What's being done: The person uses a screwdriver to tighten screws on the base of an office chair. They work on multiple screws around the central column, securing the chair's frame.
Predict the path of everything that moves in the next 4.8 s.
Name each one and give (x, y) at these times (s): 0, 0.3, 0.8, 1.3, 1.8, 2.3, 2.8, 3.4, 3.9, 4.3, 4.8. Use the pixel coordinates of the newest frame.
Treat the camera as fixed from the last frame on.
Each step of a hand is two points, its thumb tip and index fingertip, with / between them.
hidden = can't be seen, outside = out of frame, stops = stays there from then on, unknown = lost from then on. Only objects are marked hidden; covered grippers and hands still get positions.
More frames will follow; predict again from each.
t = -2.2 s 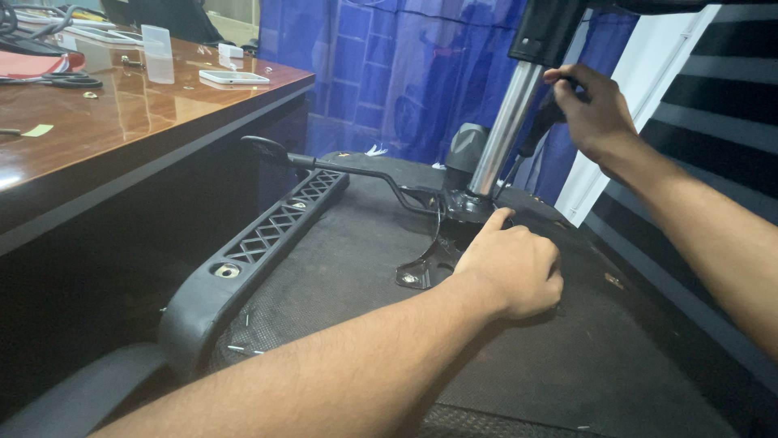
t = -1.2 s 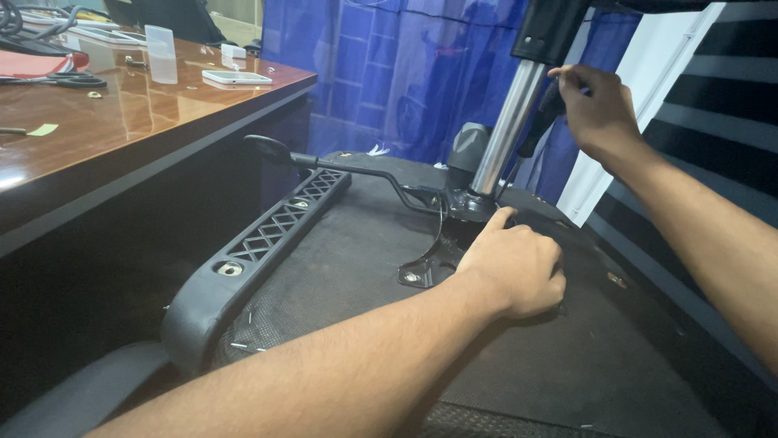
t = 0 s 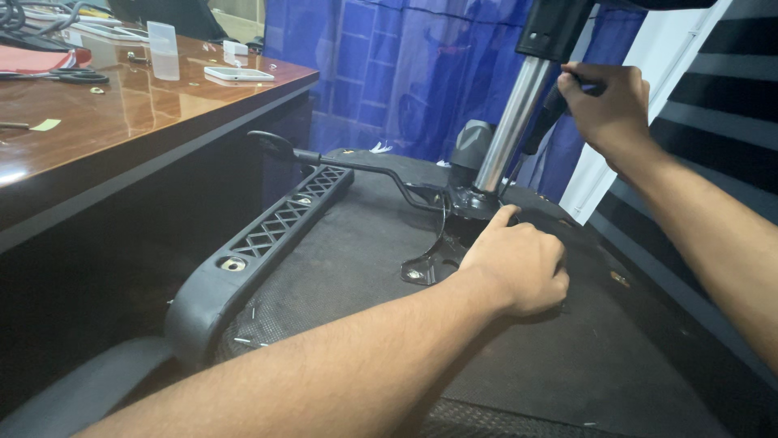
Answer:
black-handled screwdriver: (539, 131) (537, 132) (542, 133) (541, 135) (544, 132) (550, 136) (549, 140) (553, 142) stops
right hand: (567, 78)/(565, 71) (576, 65)/(560, 75) (554, 75)/(557, 80) (554, 72)/(558, 78) (575, 67)/(559, 66) (581, 70)/(559, 67) (578, 89)/(561, 85) (593, 90)/(572, 89) (590, 77)/(576, 91) (578, 87)/(575, 98) (580, 93)/(570, 84)

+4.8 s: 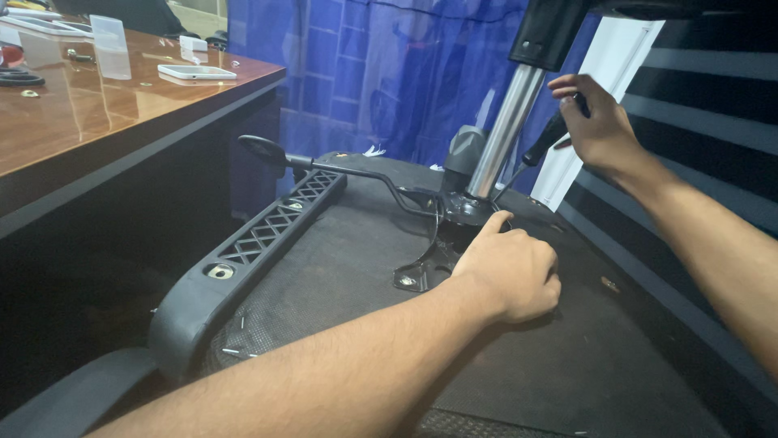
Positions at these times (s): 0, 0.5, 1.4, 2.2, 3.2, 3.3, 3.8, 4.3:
right hand: (565, 97)/(554, 89) (575, 98)/(559, 63) (544, 95)/(552, 103) (551, 95)/(540, 93) (546, 101)/(555, 105) (552, 91)/(539, 90) (560, 81)/(548, 103) (542, 105)/(546, 106)

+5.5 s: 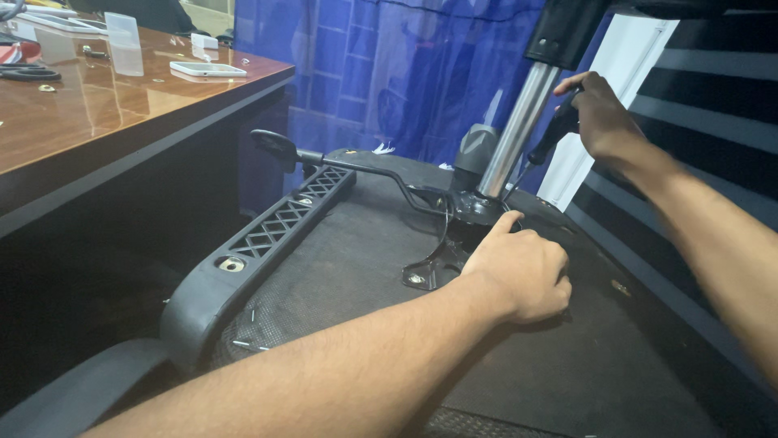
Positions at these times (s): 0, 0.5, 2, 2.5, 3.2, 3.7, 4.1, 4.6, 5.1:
left hand: (559, 282)/(543, 287) (561, 282)/(542, 288) (517, 189)/(492, 165) (511, 189)/(492, 177) stops
right hand: (576, 99)/(556, 98) (561, 93)/(557, 83) (570, 87)/(582, 87) (556, 94)/(568, 85) (556, 100)/(570, 73) (542, 97)/(558, 74) (547, 108)/(577, 86) (576, 91)/(571, 82) (551, 98)/(548, 93)

